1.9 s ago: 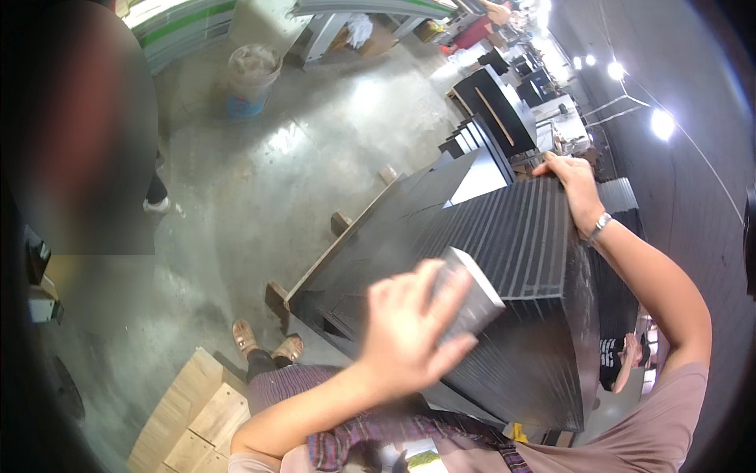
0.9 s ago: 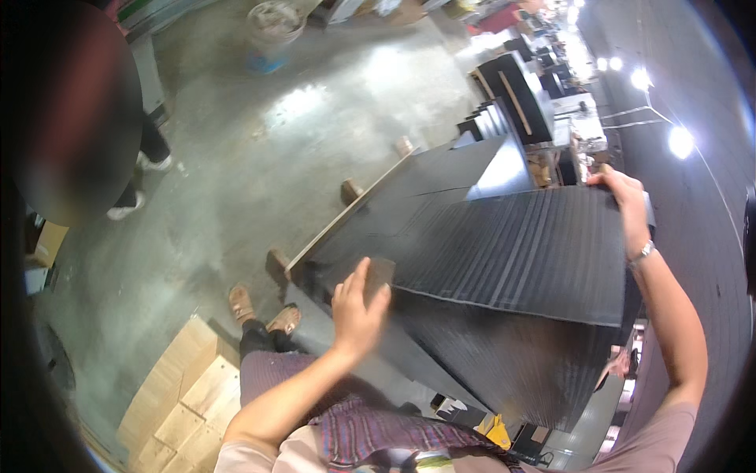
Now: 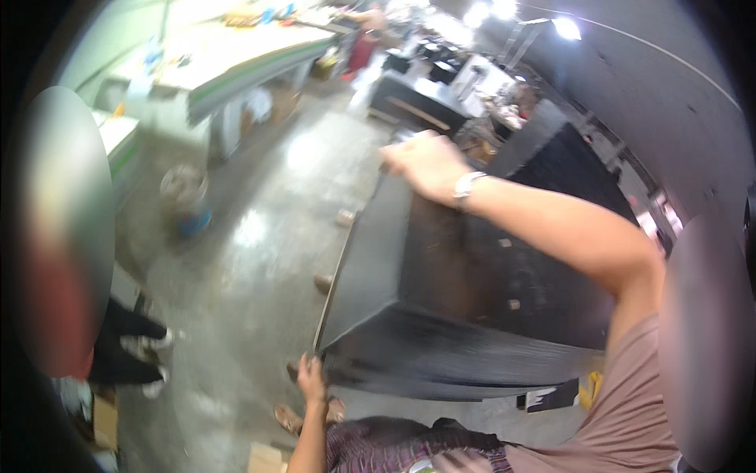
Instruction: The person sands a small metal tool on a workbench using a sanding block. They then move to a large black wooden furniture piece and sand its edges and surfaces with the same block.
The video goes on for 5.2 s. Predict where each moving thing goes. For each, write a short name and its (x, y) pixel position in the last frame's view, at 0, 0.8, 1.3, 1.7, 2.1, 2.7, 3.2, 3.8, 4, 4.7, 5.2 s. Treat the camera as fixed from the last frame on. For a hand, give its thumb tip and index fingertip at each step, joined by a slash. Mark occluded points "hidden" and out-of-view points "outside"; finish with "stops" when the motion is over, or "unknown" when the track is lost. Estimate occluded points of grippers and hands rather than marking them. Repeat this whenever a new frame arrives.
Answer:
grey sanding block: (312, 361) (460, 396) (597, 394) (605, 388) (610, 363) (575, 384) (566, 380) (605, 367) (623, 354) (623, 298) (591, 311)
left hand: (312, 360)/(304, 353) (256, 358)/(231, 293) (589, 438)/(595, 375) (630, 387)/(637, 362) (616, 350)/(630, 331) (623, 353)/(628, 324) (623, 353)/(628, 321) (622, 355)/(628, 328) (624, 358)/(629, 332) (639, 350)/(627, 328) (624, 314)/(620, 297)
right hand: (382, 160)/(395, 168) (362, 384)/(361, 348) (598, 411)/(594, 371) (608, 389)/(608, 381) (604, 366)/(616, 361) (574, 383)/(579, 377) (565, 386)/(566, 379) (600, 375)/(607, 365) (615, 366)/(627, 354) (625, 304)/(621, 293) (594, 313)/(588, 304)

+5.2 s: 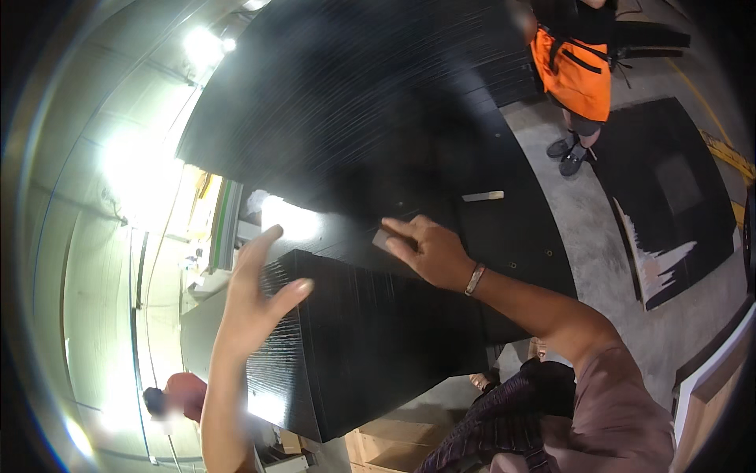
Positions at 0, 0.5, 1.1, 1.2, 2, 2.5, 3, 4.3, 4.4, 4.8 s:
grey sanding block: (392, 240) (415, 233) (300, 224) (267, 251) (337, 234) (312, 241) (310, 246) (394, 273) (439, 281) (431, 278)
left hand: (301, 291)/(282, 249) (304, 297)/(305, 264) (243, 255)/(261, 249) (244, 252)/(260, 248) (207, 329)/(214, 310) (337, 448)/(324, 435) (346, 439)/(341, 425) (292, 363)/(267, 321) stops
right hand: (386, 248)/(386, 225) (412, 234)/(409, 220) (307, 241)/(306, 214) (287, 257)/(285, 224) (333, 260)/(316, 208) (318, 276)/(277, 238) (313, 279)/(282, 261) (393, 281)/(397, 257) (421, 277)/(425, 271) (420, 267)/(430, 276)

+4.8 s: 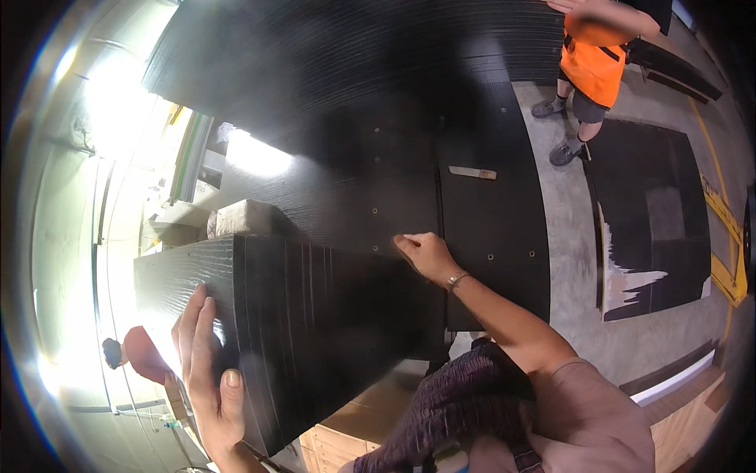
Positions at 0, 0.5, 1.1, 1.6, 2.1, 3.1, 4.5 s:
grey sanding block: (403, 248) (371, 238) (237, 203) (145, 335) (164, 313) (148, 316) hidden
left hand: (238, 365)/(208, 301) (245, 366)/(218, 302) (262, 355)/(225, 299) (179, 406)/(139, 322) (177, 365)/(168, 307) (169, 353)/(147, 297) (229, 396)/(232, 391)
right hand: (393, 235)/(402, 244) (353, 221)/(364, 241) (191, 175)/(229, 210) (122, 336)/(95, 227) (241, 197)/(237, 194) (394, 220)/(390, 229) (119, 292)/(116, 269)

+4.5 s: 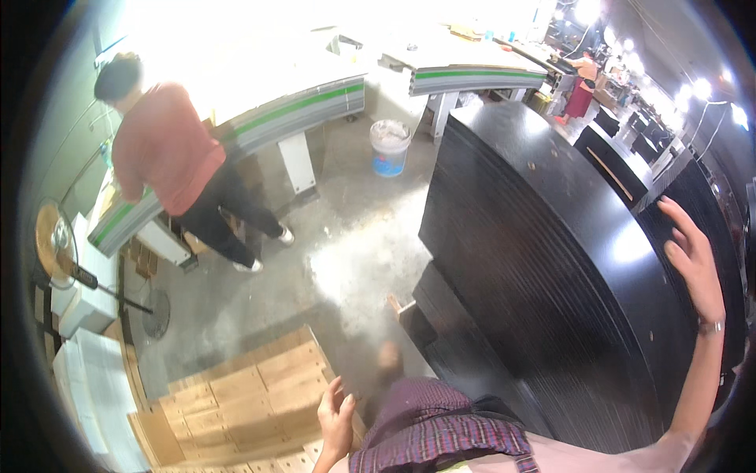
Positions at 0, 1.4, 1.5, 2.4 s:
grey sanding block: hidden (386, 130) (389, 127) (442, 75)
left hand: (352, 395)/(342, 376) (373, 134)/(378, 133) (377, 130)/(380, 130) (442, 76)/(436, 78)
right hand: (668, 248)/(664, 208) (482, 76)/(496, 74) (483, 71)/(495, 68) (503, 98)/(504, 104)

